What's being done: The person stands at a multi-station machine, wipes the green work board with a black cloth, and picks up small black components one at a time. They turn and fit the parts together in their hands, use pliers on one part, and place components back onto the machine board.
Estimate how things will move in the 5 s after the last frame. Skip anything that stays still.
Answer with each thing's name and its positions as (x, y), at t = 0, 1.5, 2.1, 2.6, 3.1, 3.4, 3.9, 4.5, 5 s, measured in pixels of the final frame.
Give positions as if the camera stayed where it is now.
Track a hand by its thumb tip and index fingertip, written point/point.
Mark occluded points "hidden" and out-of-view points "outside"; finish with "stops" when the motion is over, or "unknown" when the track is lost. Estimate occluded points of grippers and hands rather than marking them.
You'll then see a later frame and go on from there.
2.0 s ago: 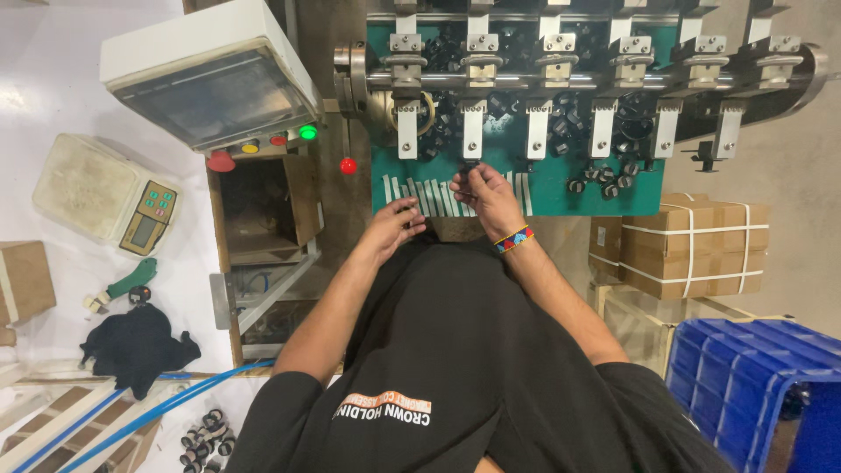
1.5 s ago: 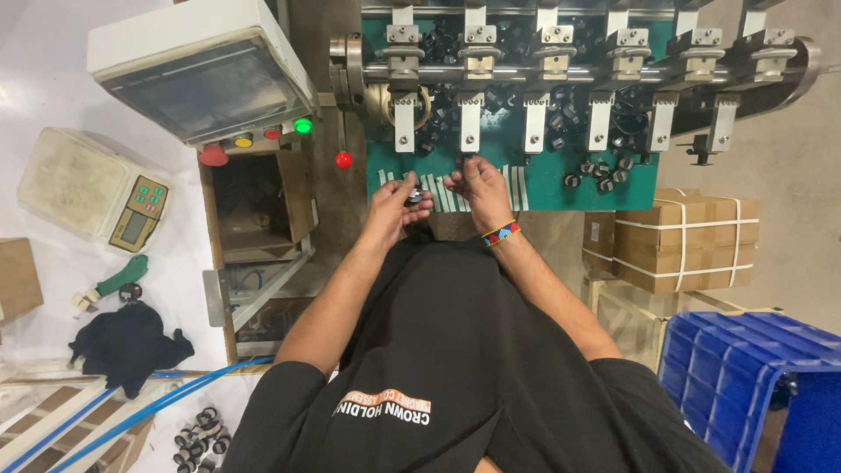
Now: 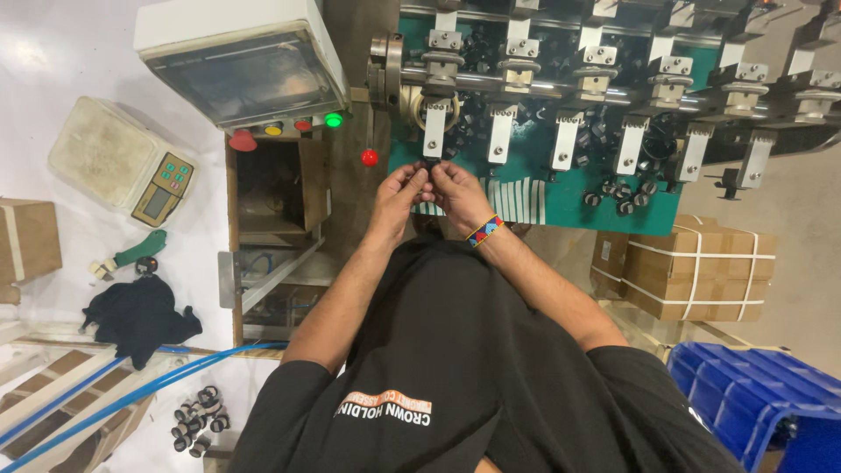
black cloth: (139, 317) (139, 317) (139, 317) (139, 317) (139, 317) (139, 317) (139, 317) (139, 317) (115, 315)
bunch of taped black coils: (620, 196) (606, 200) (593, 194) (587, 189) (591, 177) (558, 201) (353, 329) (284, 428) (284, 428)
left hand: (421, 173)/(426, 167) (442, 290)/(431, 302) (444, 313)/(437, 324) (443, 325)/(433, 337) (445, 322)/(436, 332) (436, 327)/(431, 338) (415, 335)/(414, 329) (314, 407)/(321, 399) (159, 323)/(112, 297)
right hand: (438, 168)/(425, 168) (566, 210)/(571, 177) (572, 214)/(563, 189) (569, 207)/(563, 191) (571, 178)/(567, 169) (550, 179)/(534, 181) (355, 337)/(345, 334) (311, 408)/(277, 422) (474, 256)/(473, 236)

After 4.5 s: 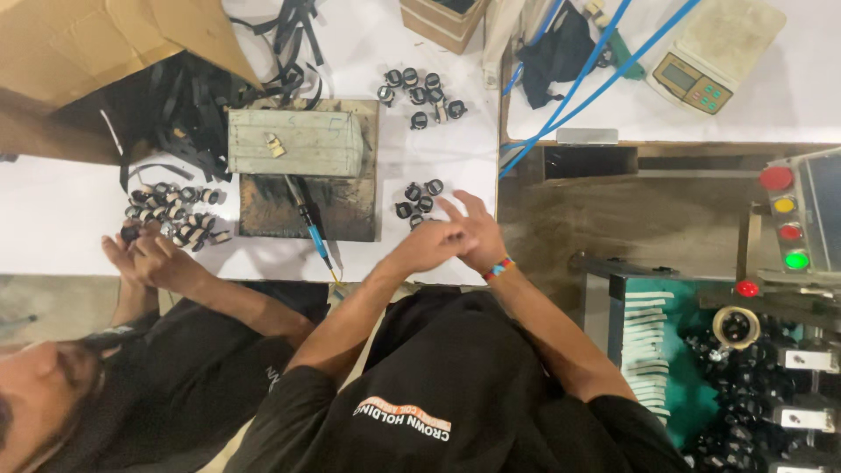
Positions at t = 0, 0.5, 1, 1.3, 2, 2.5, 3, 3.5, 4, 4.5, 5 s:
black cloth: (555, 55) (562, 40) (543, 162) (569, 226) (663, 289) (655, 265) (593, 253) (624, 271) (608, 157) (588, 51) (582, 68)
left hand: (472, 246)/(463, 245) (553, 83)/(596, 45) (534, 192)/(535, 172) (538, 219)/(539, 192) (647, 330)/(668, 309) (627, 298)/(647, 258) (599, 215)/(594, 234) (614, 271)/(615, 251) (626, 157)/(607, 149) (601, 144)/(615, 111) (538, 322)/(530, 309)
right hand: (447, 233)/(441, 201) (573, 372)/(586, 366) (598, 278)/(601, 259) (590, 232)/(577, 210) (642, 295)/(658, 283) (651, 279)/(639, 246) (585, 287)/(568, 263) (598, 268)/(591, 257) (560, 326)/(574, 300) (542, 410)/(542, 406) (569, 425)/(568, 419)

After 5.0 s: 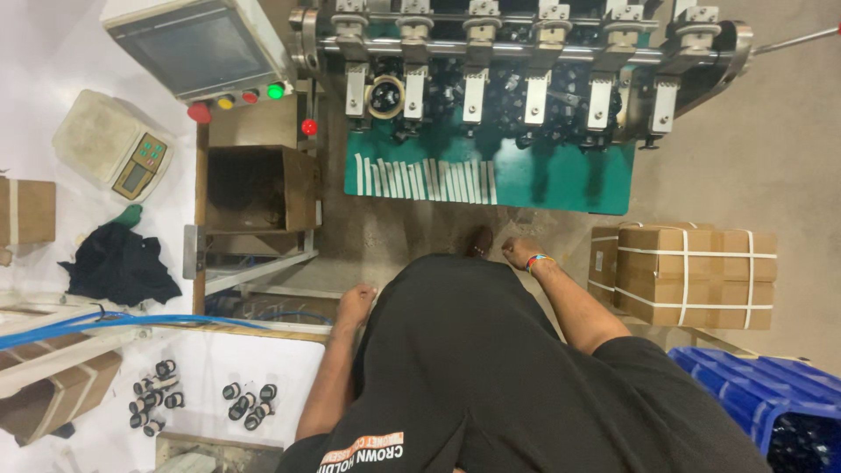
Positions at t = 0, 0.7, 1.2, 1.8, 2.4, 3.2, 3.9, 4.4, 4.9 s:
left hand: (382, 279)/(376, 281) (407, 258)/(402, 264) (387, 214)/(384, 224) (383, 212)/(380, 216) (381, 208)/(377, 218) (368, 215)/(366, 224) (393, 200)/(383, 232) (395, 200)/(386, 221) (292, 105)/(308, 118)
right hand: (494, 248)/(494, 243) (523, 230)/(520, 222) (502, 239)/(505, 238) (517, 223)/(522, 228) (480, 218)/(486, 219) (482, 216)/(484, 218) (487, 198)/(490, 212) (502, 209)/(511, 218) (817, 83)/(771, 102)

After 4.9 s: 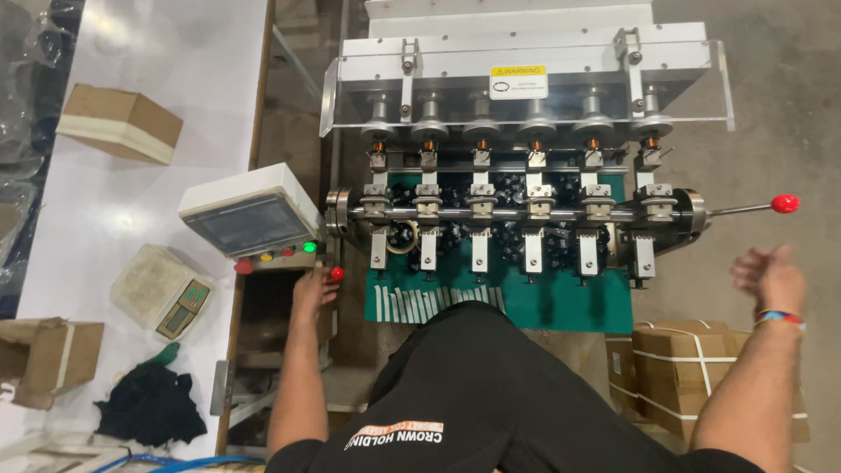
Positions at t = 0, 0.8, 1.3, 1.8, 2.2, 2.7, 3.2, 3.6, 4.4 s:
long lever with red knob: (784, 204) (758, 206) hidden hidden hidden (767, 206) stops
left hand: (324, 253)/(336, 259) (335, 231)/(353, 251) (335, 241)/(347, 260) (329, 233)/(341, 241) (297, 243)/(329, 235) (378, 296)/(390, 310) (401, 348)/(400, 346) (395, 370)/(388, 387) (224, 357)/(208, 360)
right hand: (776, 229)/(742, 239) (739, 173)/(756, 171) unknown

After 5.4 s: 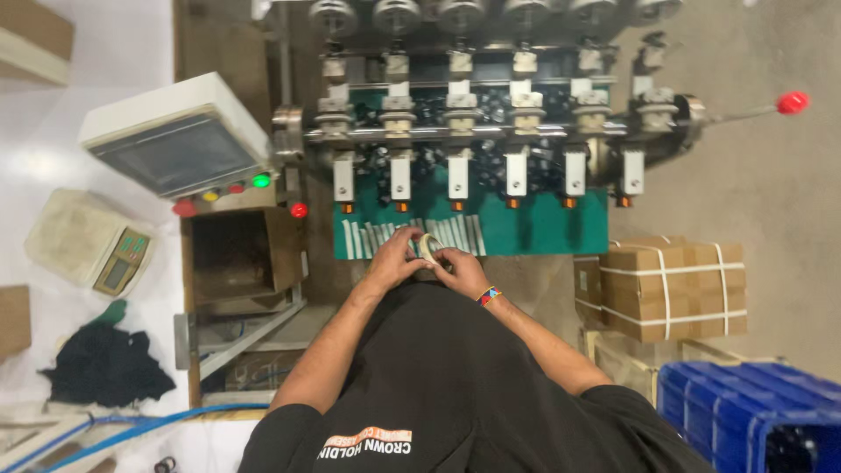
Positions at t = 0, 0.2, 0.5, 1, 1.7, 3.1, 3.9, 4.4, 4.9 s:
roll of white tape: (428, 250) (488, 259) (527, 282) (533, 283) (519, 280) (515, 278) (504, 273) (506, 286) (495, 282)
strip of white tape: hidden hidden hidden hidden hidden hidden hidden (498, 264) (495, 241)
left hand: (430, 263)/(419, 235) (481, 268)/(473, 257) (525, 267)/(516, 257) (526, 233)/(522, 225) (524, 233)/(523, 215) (510, 234)/(507, 224) (505, 232)/(500, 217) (497, 231)/(493, 238) (492, 275)/(483, 255)
right hand: (431, 264)/(434, 253) (479, 273)/(482, 263) (519, 279)/(516, 281) (530, 265)/(515, 282) (513, 264)/(512, 284) (510, 260)/(497, 276) (494, 258)/(486, 276) (497, 269)/(484, 281) (479, 277)/(481, 282)

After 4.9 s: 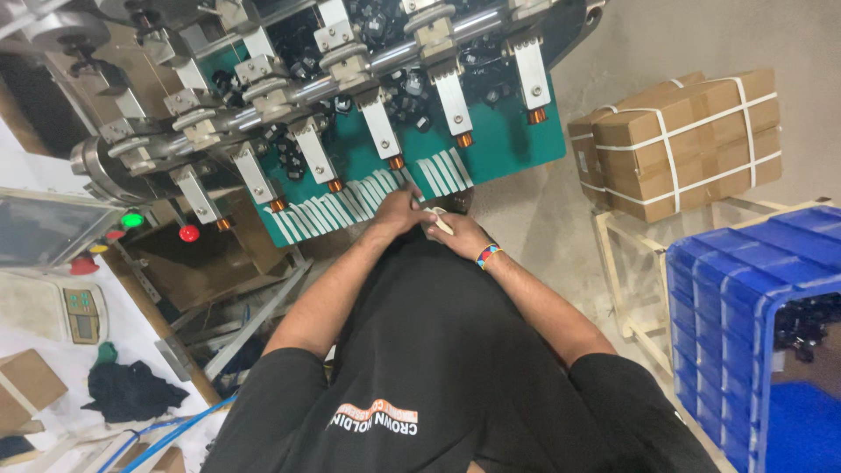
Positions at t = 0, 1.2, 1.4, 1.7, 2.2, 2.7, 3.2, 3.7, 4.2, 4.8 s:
roll of white tape: (440, 222) (316, 120) (327, 133) stops
black-handled scissors: hidden hidden hidden hidden (490, 164) outside outside outside outside (414, 27)
left hand: (438, 213)/(423, 192) (373, 262)/(367, 260) (367, 275)/(364, 274) (365, 256)/(362, 254) (372, 232)/(375, 228) (469, 35)/(470, 33) outside outside outside outside/(317, 10)
right hand: (421, 222)/(430, 223) (358, 156)/(336, 131) (434, 92)/(426, 57) (468, 29)/(470, 10) (513, 186)/(507, 156) outside outside outside outside (443, 28)/outside

